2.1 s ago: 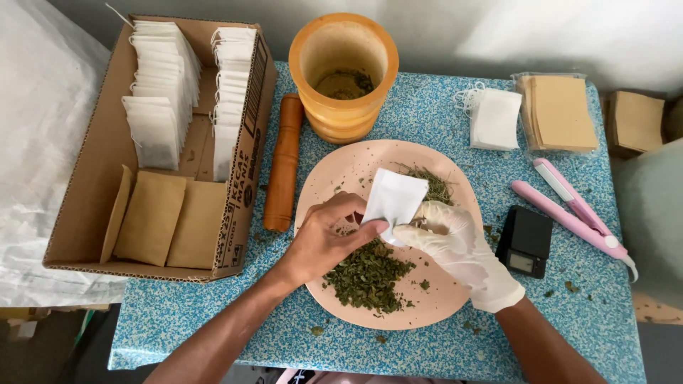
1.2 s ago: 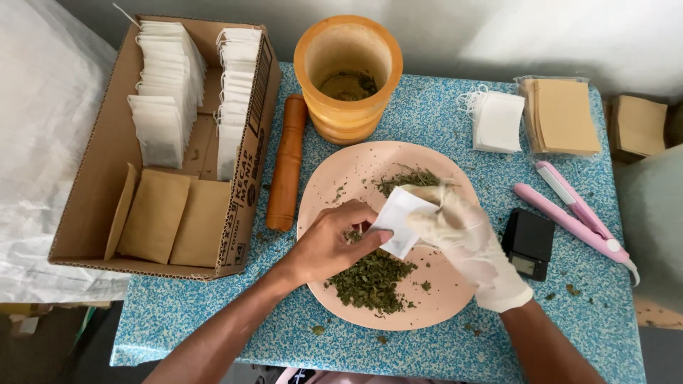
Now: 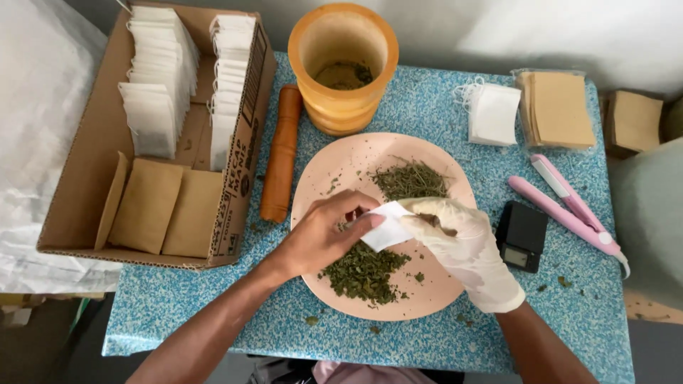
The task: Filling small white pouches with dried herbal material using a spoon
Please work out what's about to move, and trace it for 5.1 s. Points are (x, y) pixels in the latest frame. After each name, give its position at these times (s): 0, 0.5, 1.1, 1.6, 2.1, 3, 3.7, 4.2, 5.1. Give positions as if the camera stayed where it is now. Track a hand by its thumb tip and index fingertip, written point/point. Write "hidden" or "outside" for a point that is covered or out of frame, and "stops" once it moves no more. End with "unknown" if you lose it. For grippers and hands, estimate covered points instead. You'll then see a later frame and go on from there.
white tea pouch: (387, 225) (381, 216) (392, 204) (396, 207) (399, 208) (219, 129) (154, 119) (148, 128) (170, 108)
left hand: (374, 223)/(383, 217) (370, 211)/(372, 182) (378, 219)/(369, 173) (374, 218)/(374, 173) (376, 225)/(384, 192) (194, 136)/(193, 132) (123, 95)/(143, 82) (151, 92)/(149, 78) (151, 141)/(146, 88)
right hand: (408, 223)/(409, 215) (409, 220)/(410, 207) (417, 205)/(424, 193) (402, 216)/(408, 187) (404, 207)/(417, 189) (249, 123)/(250, 109) (170, 112)/(183, 114) (183, 123)/(182, 122) (206, 112)/(214, 101)

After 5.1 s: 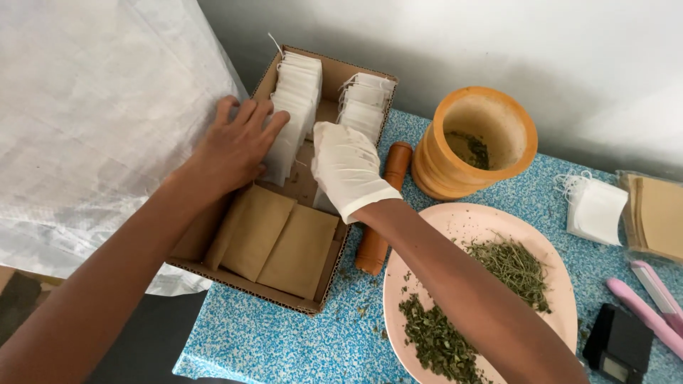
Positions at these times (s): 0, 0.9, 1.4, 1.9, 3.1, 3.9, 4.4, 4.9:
white tea pouch: (598, 211) (598, 211) (598, 211) (598, 211) (598, 211) (594, 209) (532, 269) (484, 263)
left hand: (256, 171)/(273, 127) (262, 152)/(282, 106) (263, 153)/(282, 105) (285, 154)/(301, 119) (570, 231)/(578, 230) (578, 228)/(610, 217) (545, 279)/(541, 260) (507, 287)/(500, 265)
right hand: (316, 157)/(323, 147) (301, 179)/(288, 181) (292, 121)/(306, 93) (354, 134)/(359, 105) (589, 239)/(592, 226) (633, 219)/(641, 203) (594, 264)/(586, 252) (528, 306)/(528, 284)

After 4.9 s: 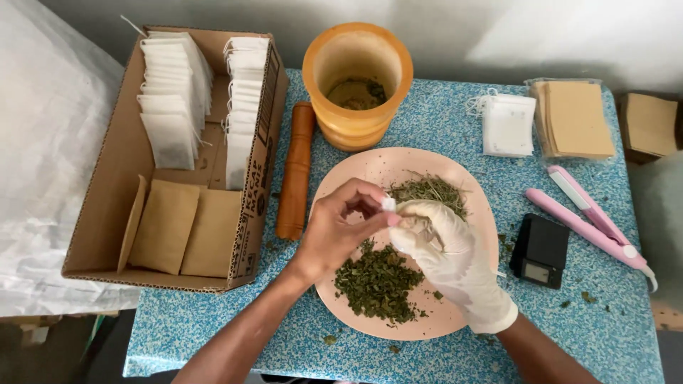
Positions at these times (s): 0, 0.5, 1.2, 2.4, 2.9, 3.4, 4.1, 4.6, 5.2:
white tea pouch: (388, 205) (403, 232) (387, 228) (393, 233) (402, 235) (398, 236) (397, 240) (397, 243) (392, 235)
left hand: (395, 222)/(389, 202) (395, 225)/(400, 211) (388, 217)/(379, 203) (413, 251)/(415, 200) (420, 261)/(423, 204) (413, 265)/(413, 203) (417, 268)/(407, 217) (418, 268)/(411, 224) (415, 275)/(411, 199)
right hand: (406, 236)/(404, 215) (398, 226)/(407, 213) (404, 225)/(397, 209) (401, 245)/(405, 227) (410, 256)/(412, 237) (423, 249)/(427, 229) (425, 260)/(402, 235) (421, 255)/(404, 237) (407, 242)/(408, 243)

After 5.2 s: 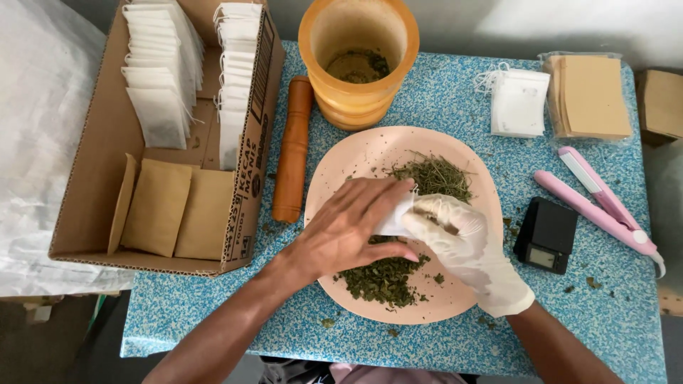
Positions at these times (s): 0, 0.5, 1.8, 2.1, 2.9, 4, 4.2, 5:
white tea pouch: (395, 218) (397, 219) (383, 208) (375, 203) (366, 205) (371, 211) (369, 211) (374, 221)
white plastic spoon: hidden hidden (439, 232) (439, 222) (466, 213) (431, 228) (436, 225) (442, 196)
left hand: (418, 259)/(417, 181) (421, 250)/(415, 186) (401, 231)/(393, 183) (390, 221)/(387, 180) (388, 224)/(379, 180) (391, 230)/(391, 188) (389, 231)/(385, 185) (399, 247)/(391, 193)
right hand: (411, 226)/(411, 226) (422, 221)/(412, 218) (447, 254)/(440, 230) (451, 239)/(434, 218) (491, 239)/(454, 217) (452, 213)/(432, 220) (456, 213)/(436, 216) (467, 183)/(459, 210)

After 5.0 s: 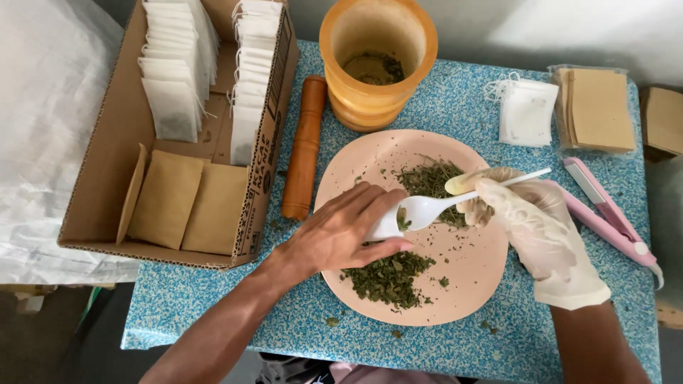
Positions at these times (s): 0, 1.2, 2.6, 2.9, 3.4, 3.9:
white tea pouch: (385, 223) (386, 209) (387, 210) (390, 214) (388, 218) (394, 215)
white plastic spoon: (452, 201) (427, 203) (481, 203) (455, 189) (422, 193) (438, 214)
left hand: (409, 249)/(403, 196) (401, 225)/(402, 184) (403, 234)/(398, 186) stops
right hand: (479, 188)/(469, 215) (447, 202)/(424, 196) (514, 191)/(488, 190) (477, 181)/(456, 180) (427, 190)/(407, 187) (441, 211)/(423, 200)

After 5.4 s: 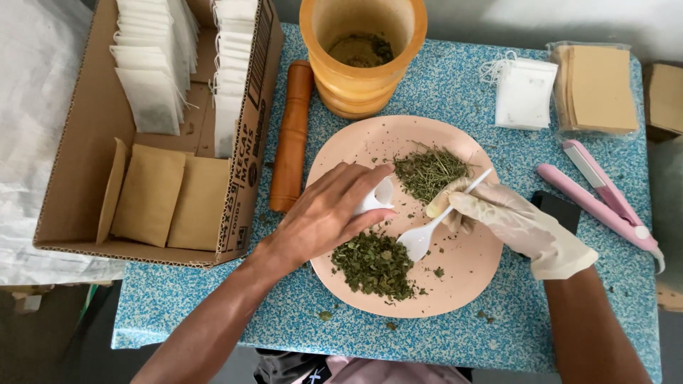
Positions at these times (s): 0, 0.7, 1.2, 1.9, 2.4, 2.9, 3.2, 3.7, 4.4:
white plastic spoon: (439, 219) (456, 172) (429, 181) (459, 192) (431, 205) (430, 218) (433, 214) (469, 187) (431, 182)
left hand: (392, 219)/(390, 168) (394, 227)/(389, 172) (392, 224)/(389, 170) (390, 217)/(382, 162) (388, 211)/(380, 160) (386, 208)/(386, 160) (386, 206)/(386, 158) (389, 212)/(383, 161) (394, 220)/(387, 168)
right hand: (451, 201)/(431, 213) (491, 152)/(457, 160) (437, 181)/(412, 177) (474, 192)/(457, 176) (450, 196)/(428, 200) (444, 200)/(426, 212) (453, 191)/(434, 201) (512, 164)/(478, 169) (442, 174)/(426, 181)

